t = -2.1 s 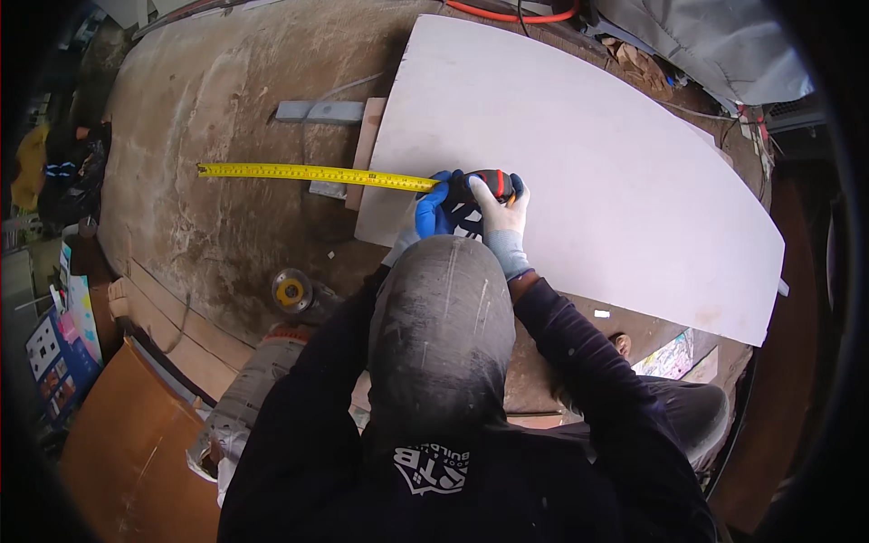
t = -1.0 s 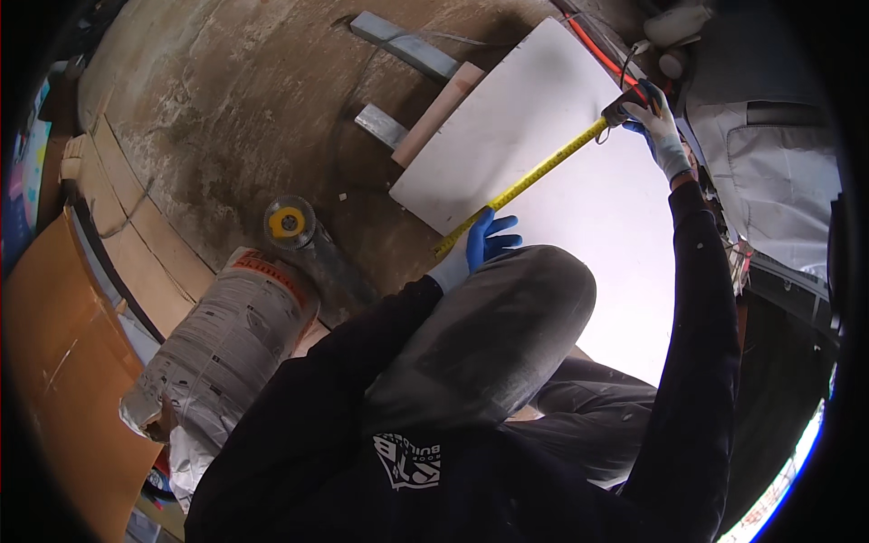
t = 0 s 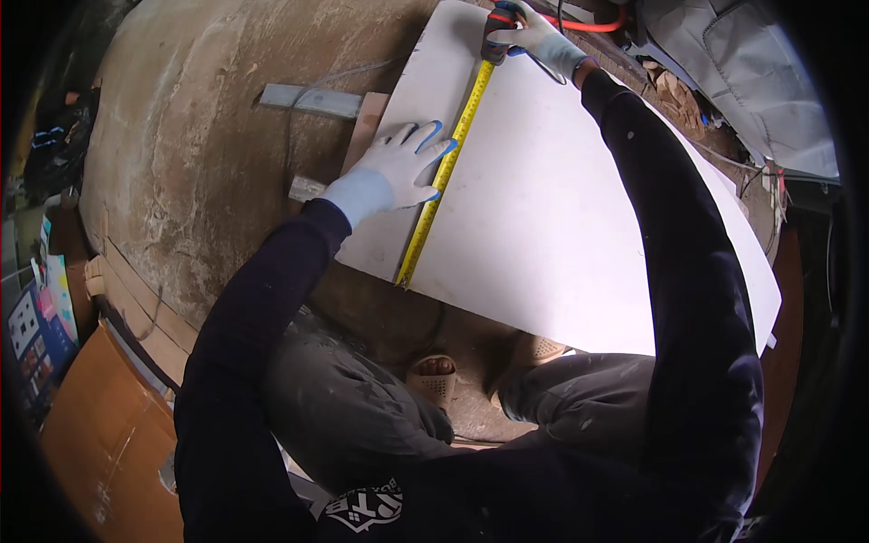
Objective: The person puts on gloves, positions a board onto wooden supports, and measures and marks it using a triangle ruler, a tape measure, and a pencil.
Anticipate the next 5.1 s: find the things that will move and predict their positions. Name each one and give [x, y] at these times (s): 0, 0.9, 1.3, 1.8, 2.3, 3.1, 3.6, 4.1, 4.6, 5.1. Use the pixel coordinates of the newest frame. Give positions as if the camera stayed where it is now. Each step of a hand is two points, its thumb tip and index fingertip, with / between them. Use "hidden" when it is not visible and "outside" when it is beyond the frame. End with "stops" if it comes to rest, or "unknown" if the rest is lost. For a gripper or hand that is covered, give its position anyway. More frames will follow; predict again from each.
red and black tape measure with yellow blade: [498, 37] [507, 17] [509, 18] [506, 18] [505, 19] [502, 21] [503, 22] [503, 23] [503, 22] hidden
orange pencil: hidden [524, 8] [525, 7] [556, 8] [532, 79] [534, 78] [533, 67] [531, 65] stops
left hand: [432, 189]/[450, 140] [432, 179]/[457, 124] [436, 177]/[464, 120] [436, 174]/[465, 118] [435, 176]/[466, 111] [456, 141]/[481, 81] stops
right hand: [493, 35]/[496, 14] [492, 18]/outside [498, 16]/outside outside [513, 67]/[510, 55] [512, 65]/[509, 54] [511, 65]/[512, 59] [511, 65]/[509, 60] stops

